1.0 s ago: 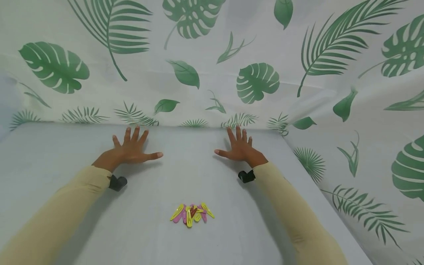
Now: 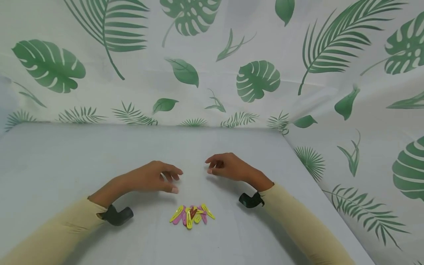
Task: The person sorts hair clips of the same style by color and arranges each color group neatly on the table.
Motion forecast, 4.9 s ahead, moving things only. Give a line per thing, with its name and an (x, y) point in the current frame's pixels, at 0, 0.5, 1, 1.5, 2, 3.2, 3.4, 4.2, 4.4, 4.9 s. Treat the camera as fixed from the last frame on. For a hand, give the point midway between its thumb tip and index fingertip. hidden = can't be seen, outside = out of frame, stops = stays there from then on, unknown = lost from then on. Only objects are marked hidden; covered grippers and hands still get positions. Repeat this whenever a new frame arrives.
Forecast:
yellow hair clip: (177, 213) (177, 213) (180, 212) (179, 213) (177, 213) (175, 199) (175, 195) (179, 165) (176, 160) (180, 153)
yellow hair clip: (208, 211) (208, 211) (208, 211) (207, 211) (205, 207) (205, 199) (205, 196) (202, 171) (198, 165) (192, 154)
left hand: (188, 182) (189, 197) (193, 210) (192, 213) (191, 214) (189, 194) (187, 191) (189, 160) (186, 156) (189, 150)
right hand: (215, 168) (213, 186) (211, 200) (211, 208) (211, 206) (210, 198) (210, 195) (207, 169) (203, 163) (198, 152)

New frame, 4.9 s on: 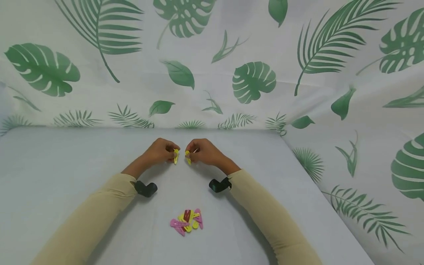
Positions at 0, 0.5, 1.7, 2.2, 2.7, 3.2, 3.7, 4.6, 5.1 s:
right hand: (195, 154) (192, 149) (191, 148) (191, 146) (193, 149) (192, 166) (192, 187) (189, 220) (189, 221)

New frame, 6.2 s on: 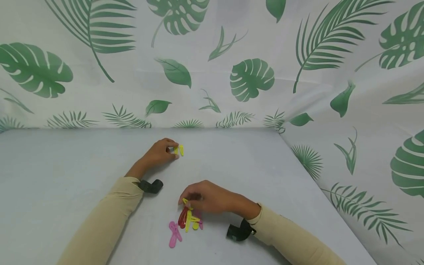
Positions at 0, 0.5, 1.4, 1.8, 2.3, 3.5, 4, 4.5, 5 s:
yellow hair clip: (187, 203) (184, 191) (192, 188) (192, 183) (192, 178) (190, 156) (187, 150) stops
right hand: (191, 205) (190, 193) (193, 191) (194, 182) (196, 175) (196, 152) (194, 146) stops

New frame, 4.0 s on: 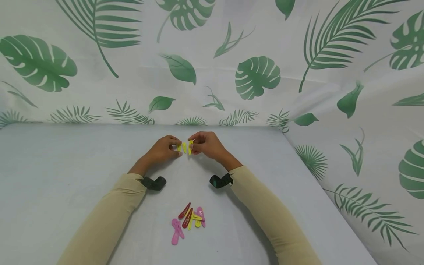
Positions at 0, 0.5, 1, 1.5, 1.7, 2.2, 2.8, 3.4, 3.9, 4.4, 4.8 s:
right hand: (197, 143) (199, 142) (197, 144) (197, 144) (198, 142) (198, 145) (197, 159) (199, 176) (202, 196) (195, 208) (194, 215)

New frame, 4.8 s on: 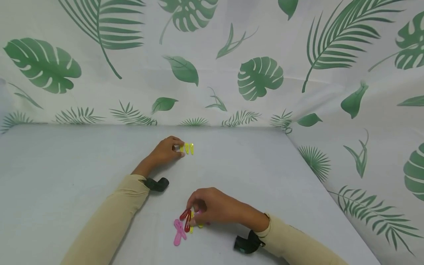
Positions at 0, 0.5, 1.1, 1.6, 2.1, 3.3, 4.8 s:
yellow hair clip: (192, 222) (192, 217) (189, 223) (189, 220) (188, 205) (199, 176) (199, 151)
right hand: (197, 216) (199, 213) (196, 214) (196, 216) (199, 200) (204, 173) (204, 148)

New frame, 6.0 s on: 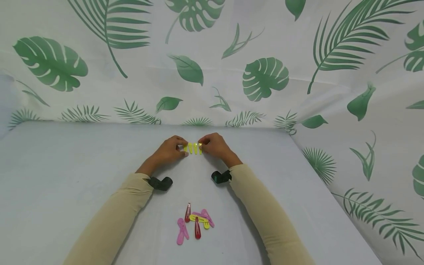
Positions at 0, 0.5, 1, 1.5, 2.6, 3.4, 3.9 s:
right hand: (206, 145) (208, 145) (208, 152) (205, 167) (199, 207) (198, 217) (200, 207)

